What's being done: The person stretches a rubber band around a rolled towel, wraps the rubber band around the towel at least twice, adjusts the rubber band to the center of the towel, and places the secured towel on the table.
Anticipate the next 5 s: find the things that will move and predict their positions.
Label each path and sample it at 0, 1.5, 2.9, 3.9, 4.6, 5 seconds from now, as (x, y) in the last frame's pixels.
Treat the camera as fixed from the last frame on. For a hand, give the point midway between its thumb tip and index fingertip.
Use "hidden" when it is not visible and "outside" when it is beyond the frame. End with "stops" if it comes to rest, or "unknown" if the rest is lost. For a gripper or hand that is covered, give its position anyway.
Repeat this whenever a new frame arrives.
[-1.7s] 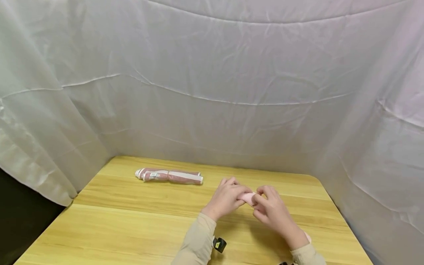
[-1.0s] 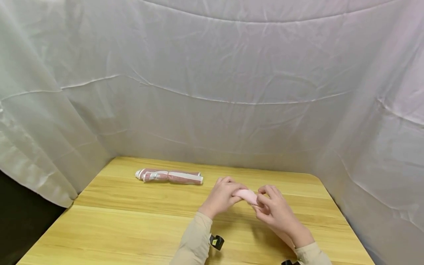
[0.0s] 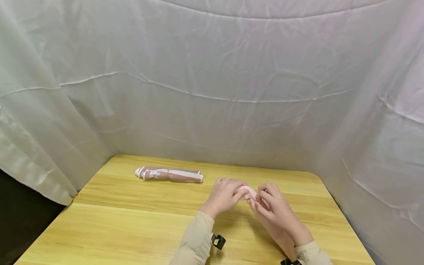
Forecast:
brown rubber band: (254, 199) (259, 197) (248, 194) (255, 196) (257, 200) (259, 206)
left hand: (249, 189) (247, 188) (246, 193) (250, 194) (253, 197) (250, 195)
right hand: (258, 202) (259, 197) (256, 192) (254, 197) (256, 203) (261, 207)

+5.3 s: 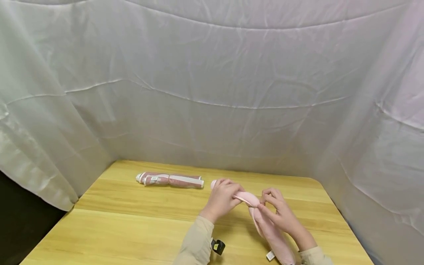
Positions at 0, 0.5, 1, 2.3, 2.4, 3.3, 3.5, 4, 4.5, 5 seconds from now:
brown rubber band: (256, 206) (259, 200) (262, 201) (253, 198) (253, 198) (257, 205) (257, 205) (259, 205) (252, 196) (255, 199)
left hand: (245, 195) (244, 193) (249, 196) (249, 196) (250, 196) (253, 200) (254, 200) (253, 199) (247, 193) (249, 197)
right hand: (260, 207) (257, 198) (260, 202) (261, 195) (260, 195) (258, 206) (258, 206) (260, 207) (258, 198) (258, 201)

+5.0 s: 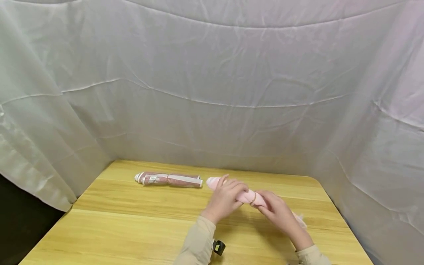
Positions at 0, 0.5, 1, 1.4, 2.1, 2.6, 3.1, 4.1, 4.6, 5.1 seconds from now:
brown rubber band: (254, 198) (254, 199) (249, 198) (250, 200) (254, 199) (256, 200) (258, 201) (249, 198) (253, 207) (255, 206)
right hand: (257, 200) (258, 200) (255, 199) (253, 200) (255, 199) (253, 200) (256, 201) (253, 201) (253, 207) (257, 206)

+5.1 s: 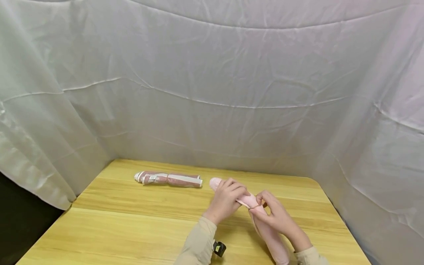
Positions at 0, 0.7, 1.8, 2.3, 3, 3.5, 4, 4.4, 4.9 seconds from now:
pink rolled towel: (254, 206) (254, 202) (254, 200) (255, 199) (252, 201) (252, 203) (252, 202) (253, 201) (250, 196)
brown rubber band: (255, 207) (257, 203) (257, 202) (256, 199) (254, 201) (256, 204) (257, 202) (258, 201) (252, 196)
right hand: (256, 207) (255, 203) (257, 201) (256, 195) (255, 202) (255, 204) (257, 202) (259, 201) (260, 195)

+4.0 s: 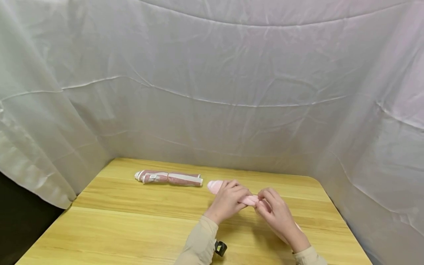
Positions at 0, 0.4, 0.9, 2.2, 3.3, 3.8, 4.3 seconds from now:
pink rolled towel: (253, 201) (254, 200) (251, 196) (248, 192) (240, 191) (230, 189) (216, 190)
brown rubber band: (258, 202) (259, 200) (253, 196) (247, 191) (238, 190) (230, 189) (216, 189)
left hand: (252, 200) (252, 199) (247, 193) (241, 189) (220, 185) (207, 185) (193, 186)
right hand: (258, 202) (260, 200) (261, 194) (267, 201) (269, 198) (262, 195) (248, 194)

